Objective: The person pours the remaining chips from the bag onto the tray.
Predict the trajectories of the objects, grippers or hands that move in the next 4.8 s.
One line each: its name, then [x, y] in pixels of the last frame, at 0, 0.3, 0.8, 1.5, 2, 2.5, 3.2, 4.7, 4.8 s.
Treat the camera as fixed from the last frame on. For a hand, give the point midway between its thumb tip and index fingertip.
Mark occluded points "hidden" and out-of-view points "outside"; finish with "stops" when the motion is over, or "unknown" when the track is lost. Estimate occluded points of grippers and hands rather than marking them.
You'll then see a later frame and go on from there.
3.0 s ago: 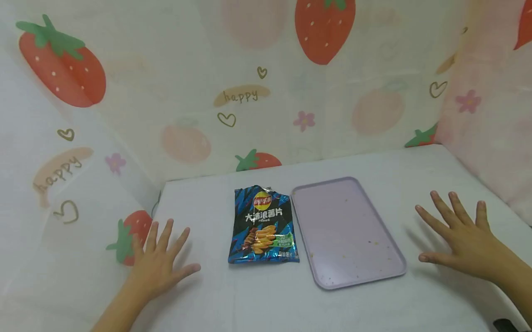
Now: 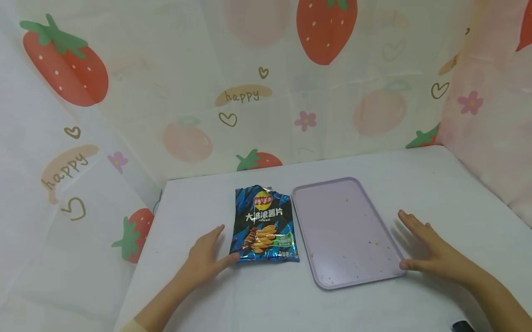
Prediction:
blue Lay's chip bag: [263, 225] [263, 225] [264, 224] [264, 225] [264, 227] [264, 226] [266, 209] [287, 177] [289, 172]
left hand: [231, 234] [233, 232] [235, 230] [238, 233] [238, 236] [238, 235] [240, 223] [251, 181] [253, 177]
right hand: [388, 235] [385, 238] [379, 244] stops

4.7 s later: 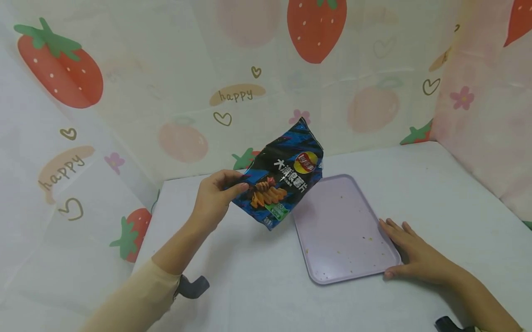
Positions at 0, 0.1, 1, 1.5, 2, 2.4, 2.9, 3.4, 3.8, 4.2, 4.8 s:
blue Lay's chip bag: [281, 176] [283, 172] [295, 164] [301, 168] [306, 175] [312, 171] [313, 176] [314, 183] [313, 181] [314, 184] [309, 188]
left hand: [245, 181] [247, 177] [255, 157] [263, 153] [270, 151] [275, 146] [280, 156] [285, 162] [282, 157] [284, 167] [280, 165]

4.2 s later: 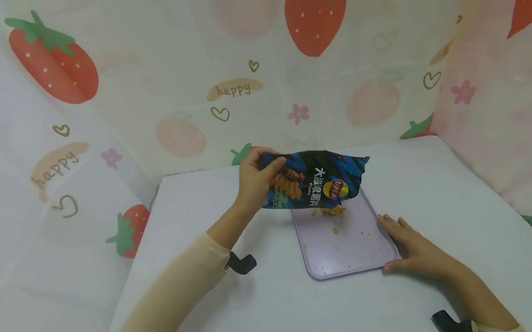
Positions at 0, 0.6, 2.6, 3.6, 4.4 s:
blue Lay's chip bag: [313, 180] [308, 184] hidden [307, 189] [311, 186]

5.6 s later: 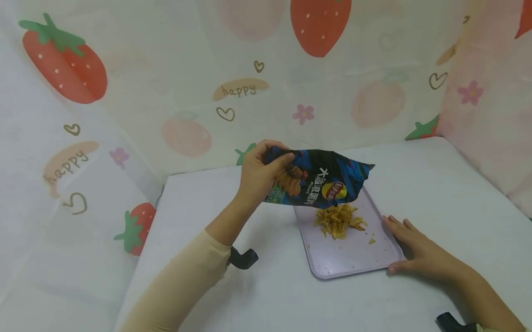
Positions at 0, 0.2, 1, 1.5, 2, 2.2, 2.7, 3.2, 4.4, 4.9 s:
blue Lay's chip bag: [317, 178] [315, 161] [310, 160] [317, 170] [315, 175] [310, 175] [299, 174] [293, 176] [282, 179] [276, 182]
left hand: [286, 155] [281, 142] [282, 138] [292, 143] [287, 142] [277, 141] [261, 141] [254, 147] [242, 162] [235, 171]

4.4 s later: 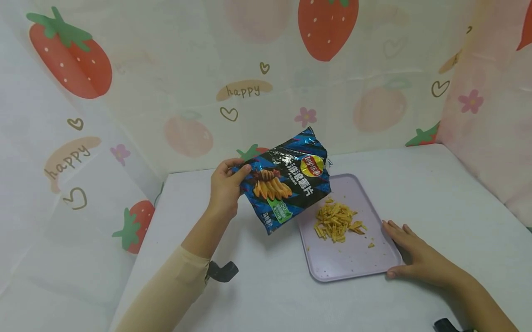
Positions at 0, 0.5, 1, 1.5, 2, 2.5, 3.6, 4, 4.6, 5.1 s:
blue Lay's chip bag: [285, 180] [279, 183] [272, 188] [265, 197] [258, 204] [255, 209] [258, 215] stops
left hand: [245, 162] [238, 171] [231, 183] [225, 194] [221, 205] [220, 213] [228, 228] [228, 231] stops

